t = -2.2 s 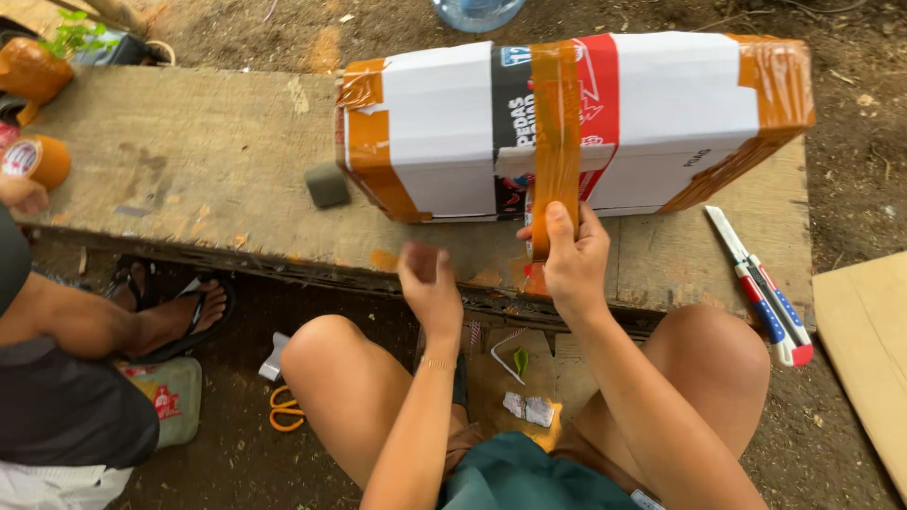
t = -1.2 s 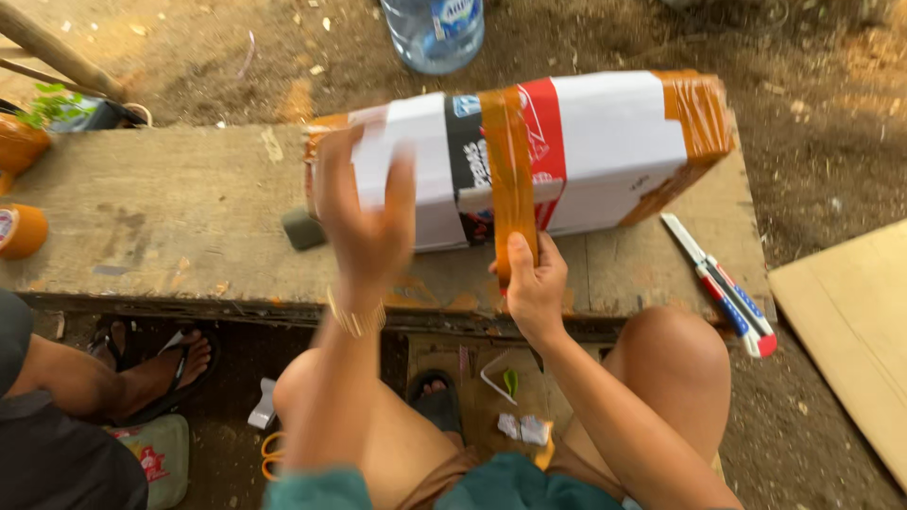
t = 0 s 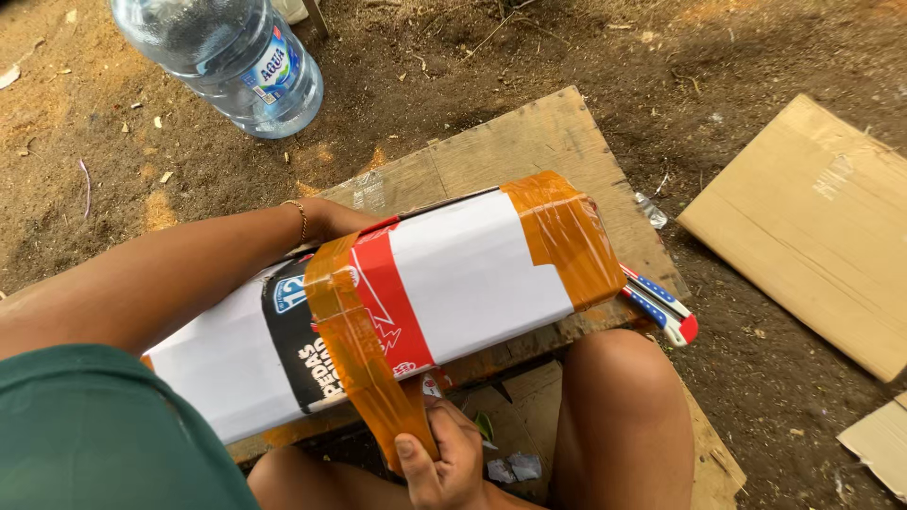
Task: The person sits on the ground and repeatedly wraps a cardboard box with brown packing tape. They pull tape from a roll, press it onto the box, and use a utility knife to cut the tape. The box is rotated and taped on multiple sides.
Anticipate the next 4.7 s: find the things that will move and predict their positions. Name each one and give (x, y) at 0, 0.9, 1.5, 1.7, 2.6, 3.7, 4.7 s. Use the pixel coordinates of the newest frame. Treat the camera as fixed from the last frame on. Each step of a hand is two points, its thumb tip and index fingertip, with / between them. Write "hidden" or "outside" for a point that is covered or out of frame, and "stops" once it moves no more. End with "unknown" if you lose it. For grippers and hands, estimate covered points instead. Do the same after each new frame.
white cardboard box with red and black stripes: (383, 305) (379, 372) (365, 298) (352, 268) (346, 198) (344, 208) (352, 214)
roll of brown packing tape: (418, 436) (419, 451) (367, 373) (344, 314) (328, 131) (343, 287) (411, 388)
left hand: (407, 222)/(408, 244) (350, 447)/(303, 303) (307, 336)/(270, 201) (312, 290)/(257, 207) (368, 294)/(308, 187) (374, 297)/(302, 185) (378, 298)/(306, 188)
right hand: (401, 436)/(403, 415) (408, 431)/(406, 425) (327, 357)/(344, 341) (305, 302)/(328, 286) (289, 69)/(303, 100) (319, 251)/(324, 269) (404, 361)/(397, 370)

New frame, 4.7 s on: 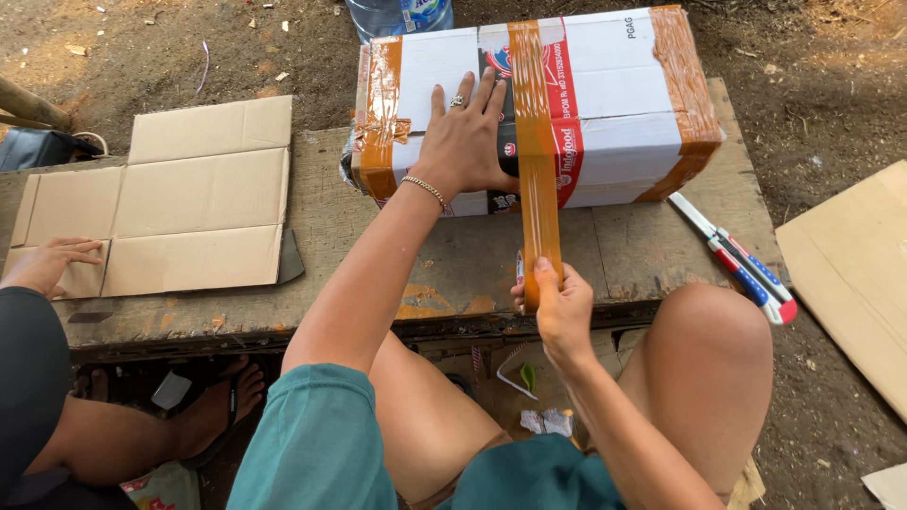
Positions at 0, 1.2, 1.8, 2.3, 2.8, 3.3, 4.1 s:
white cardboard box with red and black stripes: (533, 113) (534, 111) (530, 132) (534, 207) (557, 250) (535, 222) (559, 256)
roll of brown packing tape: (539, 280) (542, 271) (547, 311) (557, 410) (572, 429) (584, 424) (614, 405)
left hand: (525, 198)/(495, 81) (594, 57)/(543, 7) (594, 51)/(528, 66) (598, 134)/(532, 141) (548, 182)/(574, 150) (470, 347)/(526, 320) (479, 347)/(538, 324)
right hand: (544, 254)/(526, 264) (545, 253)/(528, 263) (550, 290)/(536, 302) (558, 394)/(544, 402) (576, 415)/(560, 417) (586, 410)/(568, 412) (615, 381)/(592, 379)

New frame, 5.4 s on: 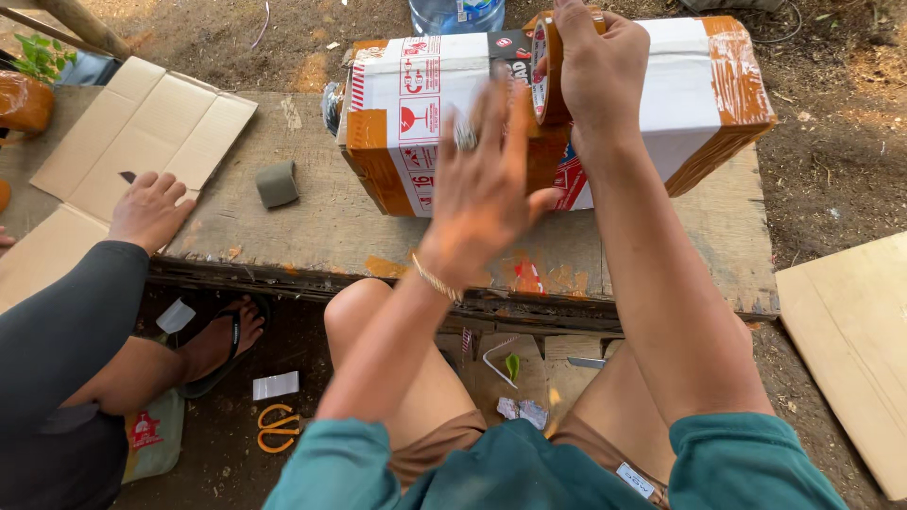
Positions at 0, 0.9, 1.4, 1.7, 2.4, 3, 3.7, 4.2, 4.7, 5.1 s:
white cardboard box with red and black stripes: (553, 113) (552, 120) (545, 119) (548, 120) (539, 75) (527, 55) (542, 127) (557, 178) stops
roll of brown packing tape: (556, 71) (565, 210) (546, 241) (552, 251) (545, 92) outside (549, 63) (561, 127) (572, 180) (578, 282)
left hand: (551, 201)/(512, 91) (526, 181)/(513, 46) (524, 184)/(512, 49) (524, 184)/(575, 61) (512, 48)/outside outside (533, 42)/(530, 43) (548, 113)/(548, 56) (537, 280)/(542, 198) (537, 286)/(526, 190)
right hand: outside/(550, 37) (575, 160)/(548, 180) (563, 229)/(540, 239) (559, 236)/(543, 240) (556, 63)/(539, 88) outside (562, 14)/(542, 50) (582, 86)/(558, 113) (586, 145)/(568, 158) (585, 244)/(561, 257)

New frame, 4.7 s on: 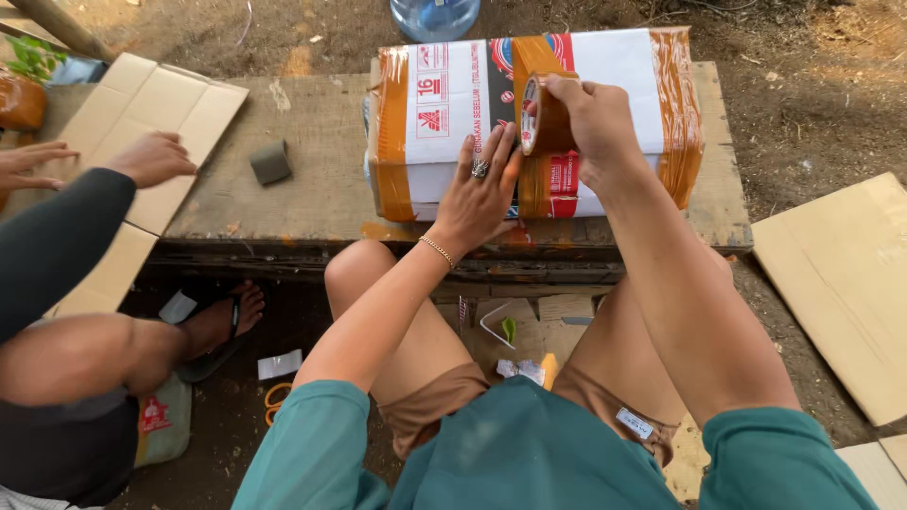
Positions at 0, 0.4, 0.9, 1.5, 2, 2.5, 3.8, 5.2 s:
white cardboard box with red and black stripes: (533, 125) (535, 126) (533, 127) (539, 130) (541, 133) (540, 127) (539, 122) (555, 11)
roll of brown packing tape: (546, 115) (555, 196) (535, 283) (525, 309) (528, 294) (528, 293) (538, 287) outside
left hand: (522, 222)/(520, 137) (523, 230)/(505, 133) (526, 223)/(501, 135) (536, 218)/(504, 136) (520, 212)/(555, 143) (601, 119)/(552, 42) (477, 213)/(513, 124) (479, 73)/outside
right hand: (555, 78)/(541, 95) (558, 157)/(538, 177) (537, 258)/(522, 266) (529, 292)/(515, 295) (528, 276)/(519, 284) (529, 277)/(520, 285) (540, 270)/(528, 279) outside

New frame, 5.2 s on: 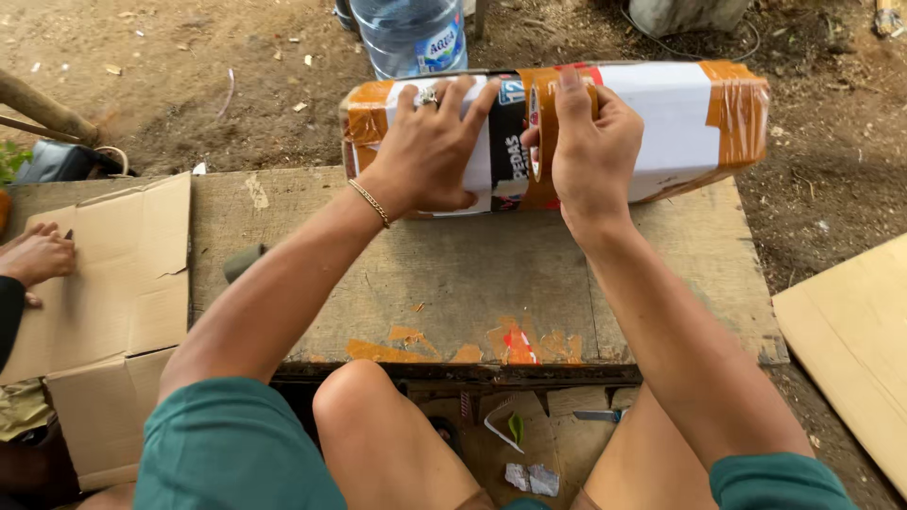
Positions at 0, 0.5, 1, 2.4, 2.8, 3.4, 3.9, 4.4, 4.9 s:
white cardboard box with red and black stripes: (556, 137) (564, 217) (560, 241) (560, 239) (554, 197) (535, 124) (526, 119) (537, 192) (545, 239)
roll of brown packing tape: (553, 130) (572, 194) (561, 210) (563, 384) (558, 313) (539, 114) (534, 73) (540, 158) (556, 185)
left hand: (472, 197)/(487, 76) (472, 270)/(494, 143) (523, 298)/(500, 167) (519, 286)/(498, 159) (508, 219)/(495, 102) (501, 79)/(483, 72) (495, 53)/(467, 49) (502, 127)/(470, 123) (514, 258)/(503, 199)
right hand: (571, 69)/(546, 108) (595, 127)/(566, 160) (579, 141)/(557, 173) (577, 368)/(562, 367) (571, 296)/(558, 301) (552, 66)/(536, 94) (527, 21)/(518, 46) (539, 95)/(528, 124) (544, 184)/(553, 186)

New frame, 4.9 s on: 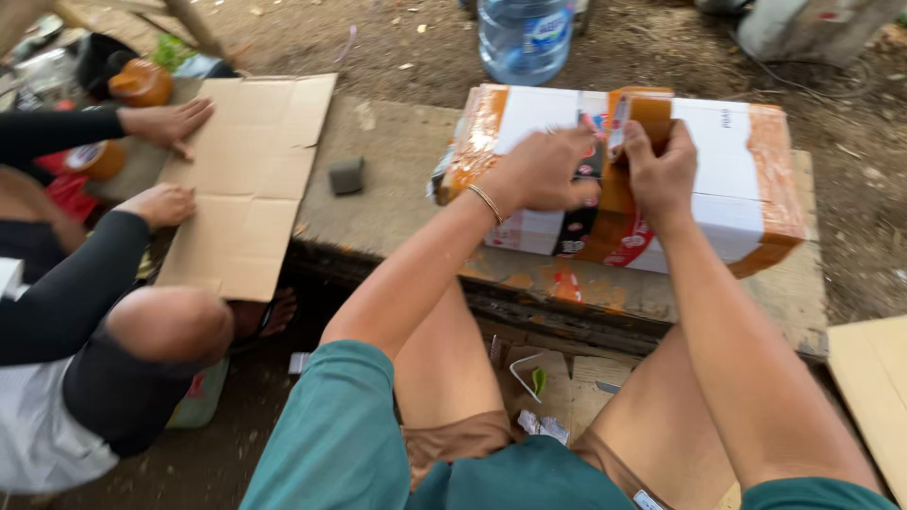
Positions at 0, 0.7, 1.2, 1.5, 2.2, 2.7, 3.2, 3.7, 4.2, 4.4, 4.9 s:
white cardboard box with red and black stripes: (618, 177) (620, 177) (616, 173) (617, 178) (617, 184) (618, 179) (615, 175) (604, 177) (607, 210) (623, 215) (602, 221)
roll of brown packing tape: (641, 127) (638, 147) (634, 235) (612, 297) (608, 316) (593, 319) (593, 316) (589, 321) (592, 372) (593, 381) (593, 371)
left hand: (587, 187)/(588, 138) (591, 246)/(591, 143) (591, 248)/(592, 137) (591, 249)/(592, 137) (586, 254)/(595, 136) (579, 246)/(631, 190) (691, 174)/(642, 111) (693, 106)/(648, 95) (672, 117)/(662, 120) (552, 195)/(566, 172) (551, 296)/(574, 281)
right hand: (630, 123)/(638, 130) (637, 128)/(632, 139) (662, 197)/(635, 213) (633, 263)/(610, 278) (617, 291)/(601, 300) (599, 302)/(588, 306) (601, 305)/(586, 310) (599, 314)/(584, 319) (601, 363)/(588, 365) (605, 373)/(590, 373) (619, 366)/(596, 368)

